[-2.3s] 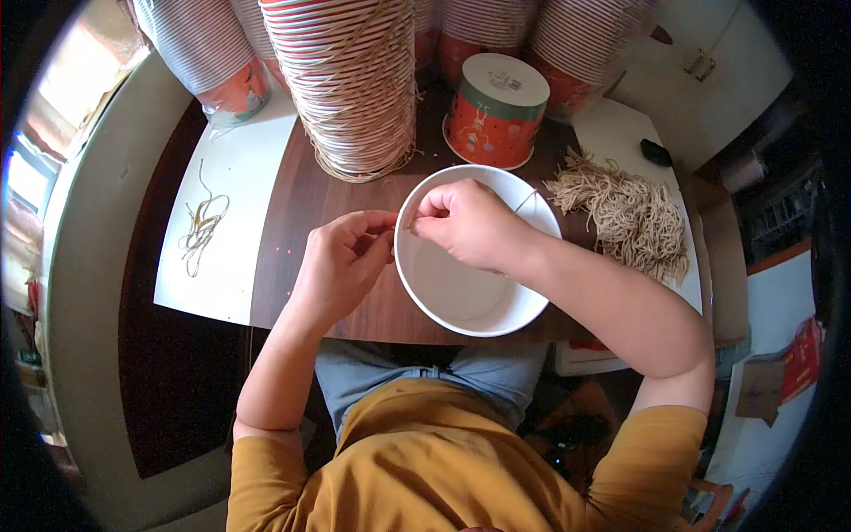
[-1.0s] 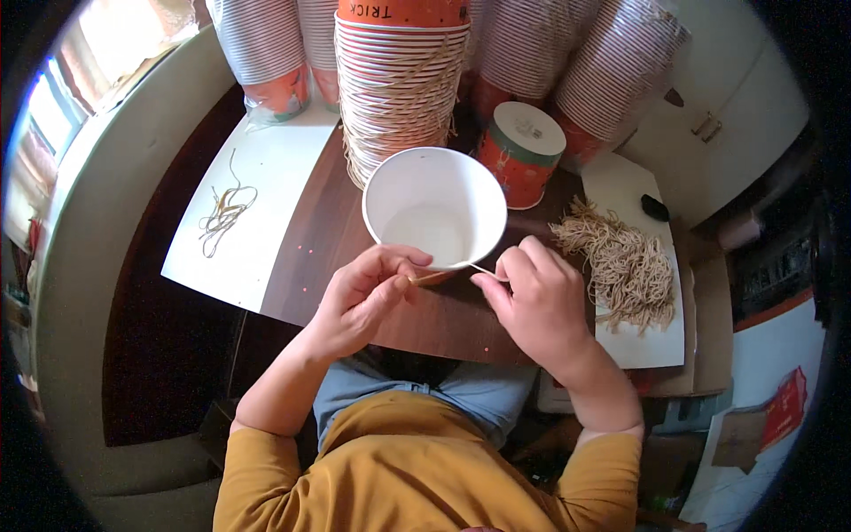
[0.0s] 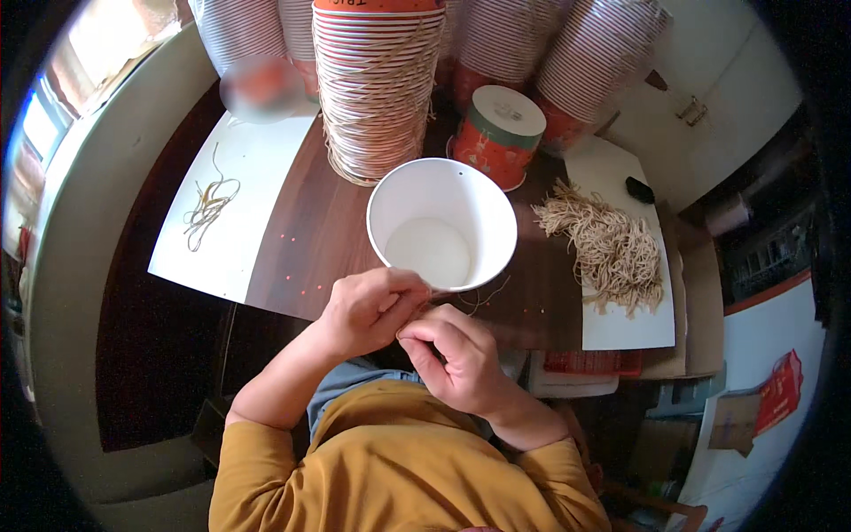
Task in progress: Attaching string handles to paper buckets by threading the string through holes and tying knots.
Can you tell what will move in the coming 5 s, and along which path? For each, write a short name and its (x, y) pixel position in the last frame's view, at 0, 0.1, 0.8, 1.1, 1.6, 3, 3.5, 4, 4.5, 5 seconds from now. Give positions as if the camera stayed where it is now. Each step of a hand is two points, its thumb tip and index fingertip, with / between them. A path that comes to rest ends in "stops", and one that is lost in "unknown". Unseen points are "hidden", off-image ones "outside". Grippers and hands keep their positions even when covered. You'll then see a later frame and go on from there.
orange paper bucket with white inside: (441, 226) (441, 227) (428, 221) (452, 227) (431, 222) (433, 208) (389, 194) (373, 196) (379, 194) (383, 196)
beige twine handle string: (432, 298) (430, 295) (414, 316) (437, 323) (424, 319) (398, 278) (377, 278) (377, 281) (390, 288) (387, 287)
left hand: (415, 296)/(416, 276) (413, 318)/(424, 300) (397, 292)/(401, 283) (424, 303)/(427, 293) (414, 301)/(418, 291) (389, 279)/(383, 271) (370, 266)/(365, 261) (376, 269)/(371, 265) (375, 270)/(369, 268) (370, 273)/(365, 271)
right hand: (410, 334)/(411, 329) (407, 340)/(411, 333) outside/(381, 499) outside/(356, 479) outside/(353, 516) (407, 279)/(407, 264) (390, 266)/(378, 251) (392, 267)/(379, 257) (400, 268)/(391, 265) (393, 266)/(394, 263)

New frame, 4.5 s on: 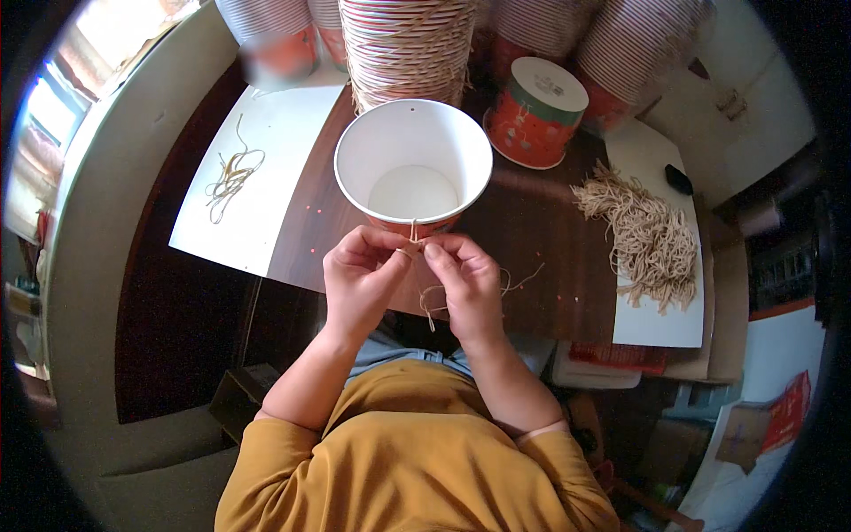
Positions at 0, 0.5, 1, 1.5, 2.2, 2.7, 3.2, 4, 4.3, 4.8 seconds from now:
orange paper bucket with white inside: (412, 165) (416, 167) (411, 166) (384, 169) (393, 171) (397, 173) (376, 175) (376, 176) (374, 180) (374, 193)
beige twine handle string: (420, 266) (417, 264) (416, 271) (410, 273) (412, 275) (414, 280) (408, 276) (406, 270) (387, 264) (374, 275)
left hand: (405, 246)/(399, 243) (400, 249)/(395, 246) (400, 249)/(397, 246) (397, 251)/(390, 247) (393, 255)/(390, 241) (396, 263)/(395, 254) (384, 265)/(385, 255) (386, 269)/(388, 257) (377, 277)/(375, 267) (370, 297)/(368, 288)
right hand: (432, 244)/(423, 241) (425, 242)/(426, 239) (422, 243)/(425, 236) (409, 241)/(395, 236) (420, 244)/(405, 234) (422, 240)/(409, 239) (411, 239)/(396, 242) (417, 234)/(403, 240) (409, 265)/(412, 250) (379, 283)/(378, 272)

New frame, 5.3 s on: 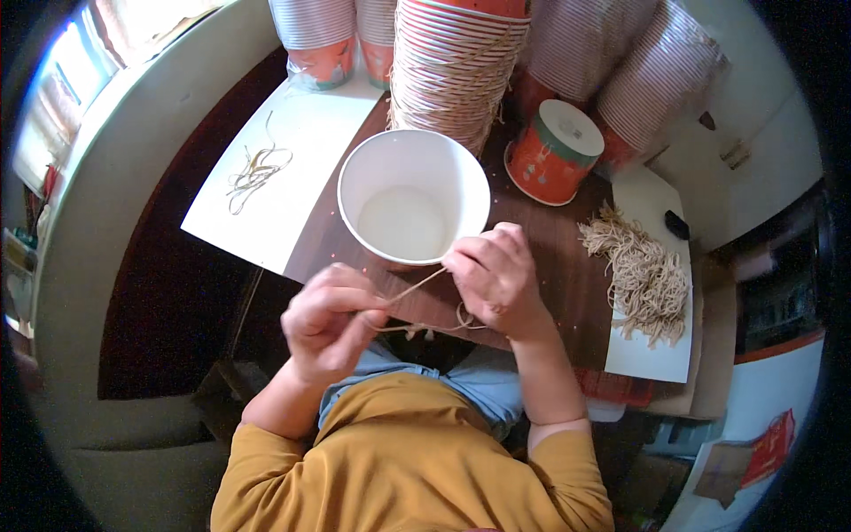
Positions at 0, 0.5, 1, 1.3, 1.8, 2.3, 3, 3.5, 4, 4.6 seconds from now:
orange paper bucket with white inside: (414, 199) (462, 240) stops
beige twine handle string: (410, 291) (429, 278) (431, 288) (461, 258) (462, 247) (499, 230) (452, 212) (451, 236) (467, 203) (500, 207)
left hand: (379, 307)/(373, 302) (290, 208)/(299, 197) (356, 111)/(389, 120) (446, 298)/(452, 278) (382, 304)/(383, 314) (429, 275)/(429, 231) (410, 255)/(414, 246) (409, 251)/(420, 234) (427, 207)/(434, 190) (412, 254)/(385, 210)
right hand: (459, 275)/(452, 260) (508, 264)/(507, 196) (446, 269)/(450, 268) (479, 228)/(475, 243) (566, 165)/(554, 183) (490, 182)/(486, 202) (499, 188)/(511, 163) (416, 253)/(412, 206) (470, 216)/(465, 202) (492, 186)/(491, 183)

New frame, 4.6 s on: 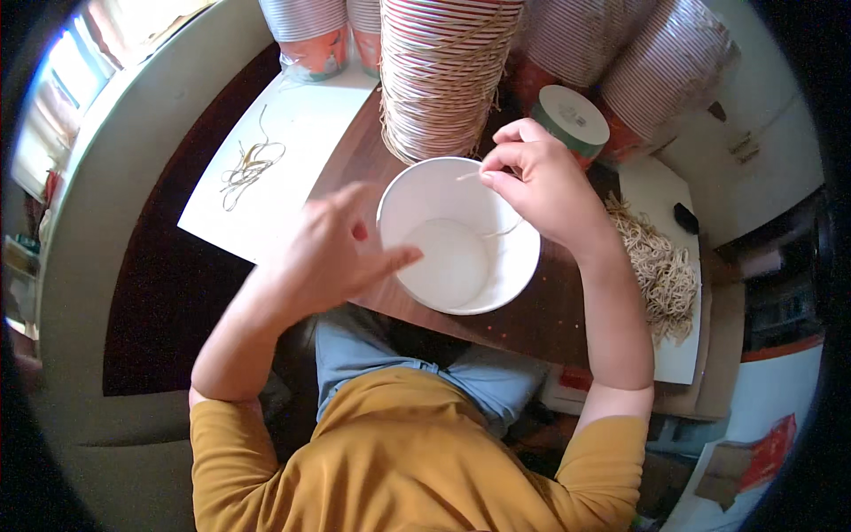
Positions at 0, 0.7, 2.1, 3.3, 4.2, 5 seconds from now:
orange paper bucket with white inside: (459, 237) (454, 252) (475, 252) (480, 250) (473, 248) (437, 219)
beige twine handle string: (495, 199) (502, 262) (543, 241) (540, 238) (440, 260) (427, 278)
left hand: (400, 251)/(372, 205) (378, 241)/(372, 241) (385, 256)/(390, 237) (397, 257)/(399, 242) (374, 270)/(377, 270) (395, 254)/(401, 258)
right hand: (485, 178)/(485, 175) (510, 212)/(511, 212) (436, 246)/(436, 249) (435, 248)/(427, 249) (456, 266)/(443, 240) (464, 294)/(478, 274)

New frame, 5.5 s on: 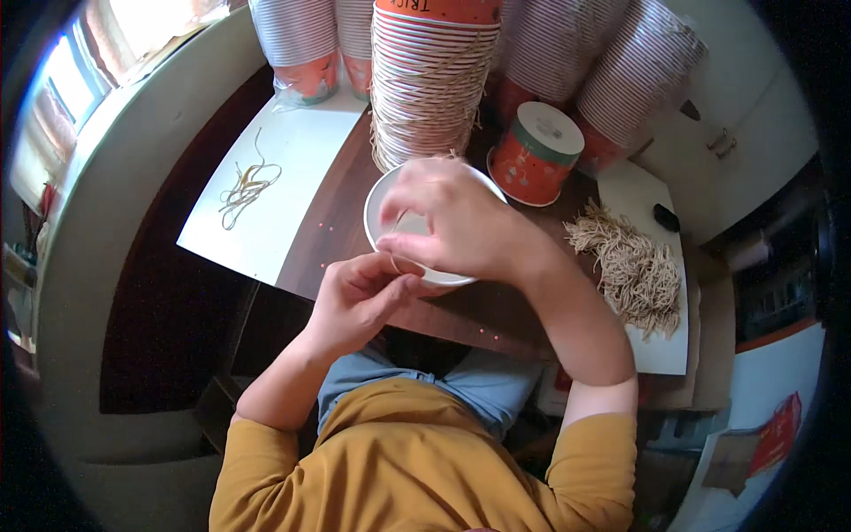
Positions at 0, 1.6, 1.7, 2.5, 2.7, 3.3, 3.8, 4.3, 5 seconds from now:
orange paper bucket with white inside: (433, 226) (388, 197) (371, 195) (356, 194) (353, 195) (359, 194) (367, 194) (354, 200) (379, 195)
beige twine handle string: (396, 266) (379, 229) (372, 206) (346, 212) (341, 213) (351, 214) (361, 215) (345, 228) (363, 229)
left hand: (413, 281)/(421, 272) (377, 272)/(376, 267) (366, 264)/(364, 256) (361, 262)/(356, 255) (365, 263)/(359, 256) (362, 271)/(357, 263) (364, 273)/(363, 259) (346, 269)/(342, 264) (351, 264)/(357, 256)
right hand: (400, 237)/(406, 214) (400, 271)/(399, 263) (382, 264)/(381, 253) (381, 254)/(366, 248) (379, 252)/(364, 247) (379, 255)/(362, 252) (383, 257)/(365, 251) (381, 249)/(370, 252) (379, 272)/(379, 244)

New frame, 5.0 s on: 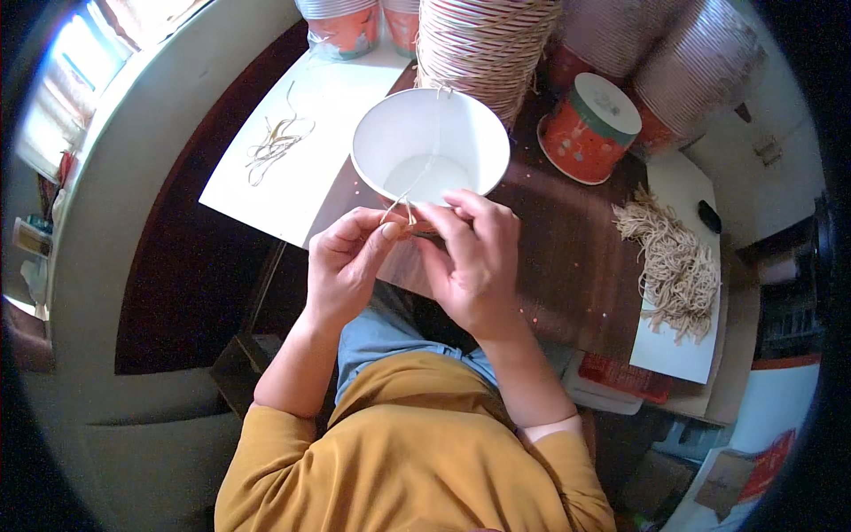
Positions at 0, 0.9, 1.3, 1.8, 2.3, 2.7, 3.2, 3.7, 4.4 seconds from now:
orange paper bucket with white inside: (431, 153) (415, 170) (438, 171) hidden outside hidden hidden hidden hidden
beige twine handle string: (410, 190) (368, 179) (406, 170) hidden hidden hidden hidden hidden hidden
left hand: (393, 228)/(400, 220) (326, 220)/(346, 225) (284, 191)/(329, 179) unknown
right hand: (423, 239)/(427, 208) (416, 243)/(421, 221) (493, 118)/(494, 106) unknown

